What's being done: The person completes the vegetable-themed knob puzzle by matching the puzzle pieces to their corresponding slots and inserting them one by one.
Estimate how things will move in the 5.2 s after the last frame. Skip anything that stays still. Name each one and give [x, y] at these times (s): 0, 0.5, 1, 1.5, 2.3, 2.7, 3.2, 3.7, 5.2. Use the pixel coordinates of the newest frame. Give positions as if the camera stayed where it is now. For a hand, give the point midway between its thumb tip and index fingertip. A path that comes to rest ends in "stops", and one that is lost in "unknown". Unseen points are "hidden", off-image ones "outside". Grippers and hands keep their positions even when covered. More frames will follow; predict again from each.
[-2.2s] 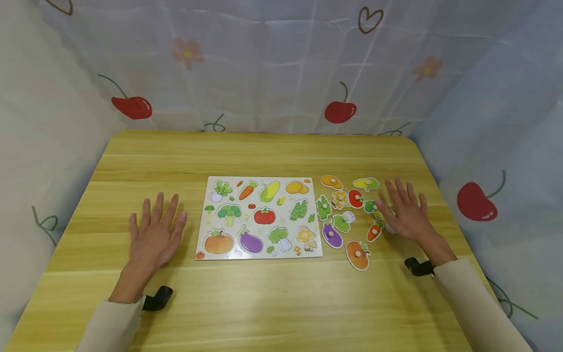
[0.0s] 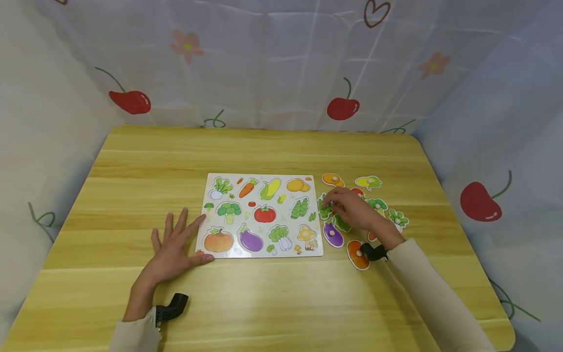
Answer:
green pea pod puzzle piece: [324, 207] [324, 209] [325, 208] [319, 209] [307, 209] [301, 211] [299, 210] stops
right hand: [329, 208] [327, 210] [328, 209] [323, 205] [310, 208] [304, 209] [300, 210] [300, 208] [342, 197]

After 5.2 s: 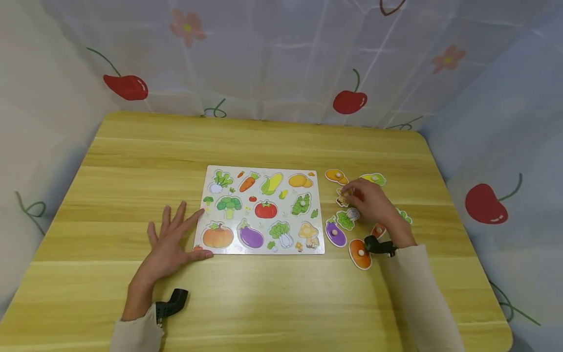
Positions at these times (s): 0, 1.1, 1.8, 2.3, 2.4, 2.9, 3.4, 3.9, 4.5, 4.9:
tan mushroom puzzle piece: [343, 197] [342, 199] [341, 198] [331, 204] [328, 210] [317, 226] [308, 232] stops
right hand: [346, 195] [346, 198] [344, 197] [334, 207] [331, 211] [321, 229] [312, 238] stops

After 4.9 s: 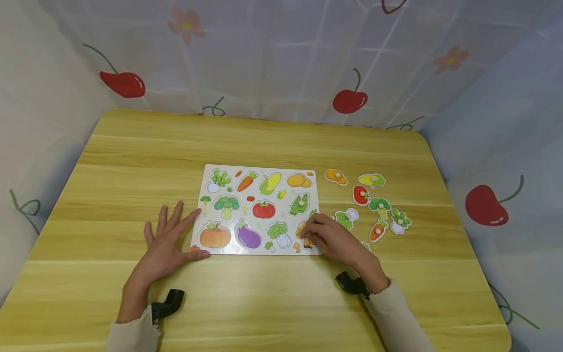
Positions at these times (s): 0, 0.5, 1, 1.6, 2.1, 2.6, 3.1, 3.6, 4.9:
green and white cabbage puzzle piece: [347, 218] [347, 218] [347, 218] [347, 218] [343, 219] [344, 220] [344, 220] [340, 218] [308, 218]
right hand: [308, 239] [310, 234] [336, 219] [348, 218] [348, 219] [349, 220] [349, 220] [346, 220] [316, 223]

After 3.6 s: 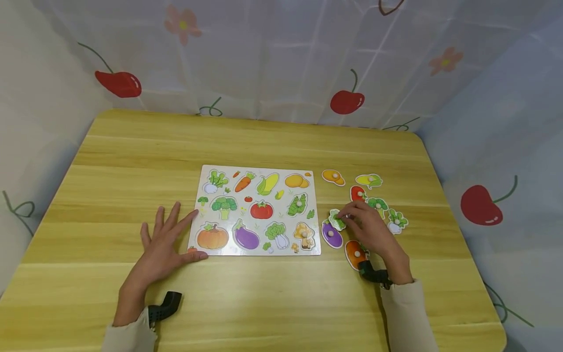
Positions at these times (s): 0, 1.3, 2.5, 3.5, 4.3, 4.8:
green and white cabbage puzzle piece: [339, 219] [308, 220] [286, 223] [276, 233] stops
right hand: [343, 220] [314, 224] [292, 231] [279, 237] stops

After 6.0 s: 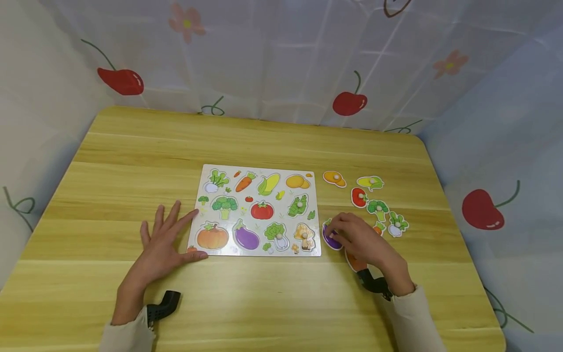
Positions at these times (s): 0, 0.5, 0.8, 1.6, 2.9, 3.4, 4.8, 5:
purple eggplant puzzle piece: [332, 236] [332, 235] [332, 233] [314, 233] [256, 235] [246, 236] stops
right hand: [332, 238] [332, 240] [333, 238] [315, 234] [257, 236] [249, 238] [246, 240] [251, 237]

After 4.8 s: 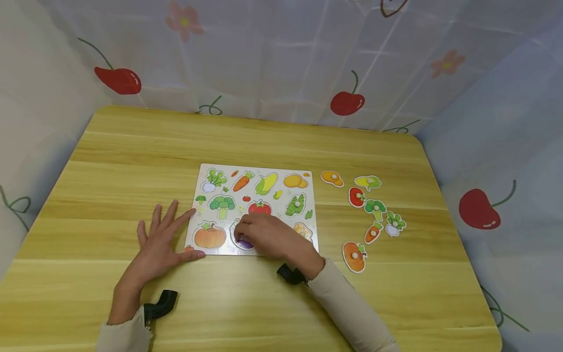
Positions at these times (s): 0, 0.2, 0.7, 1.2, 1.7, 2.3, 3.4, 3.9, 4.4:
yellow-orange potato puzzle piece: [332, 178] [332, 178] [332, 178] [332, 178] [332, 178] [331, 178] [298, 180] [293, 180] [293, 180]
right hand: [244, 240] [248, 236] [278, 213] [307, 191] [331, 178] [336, 179] [303, 182] [296, 183] [297, 179]

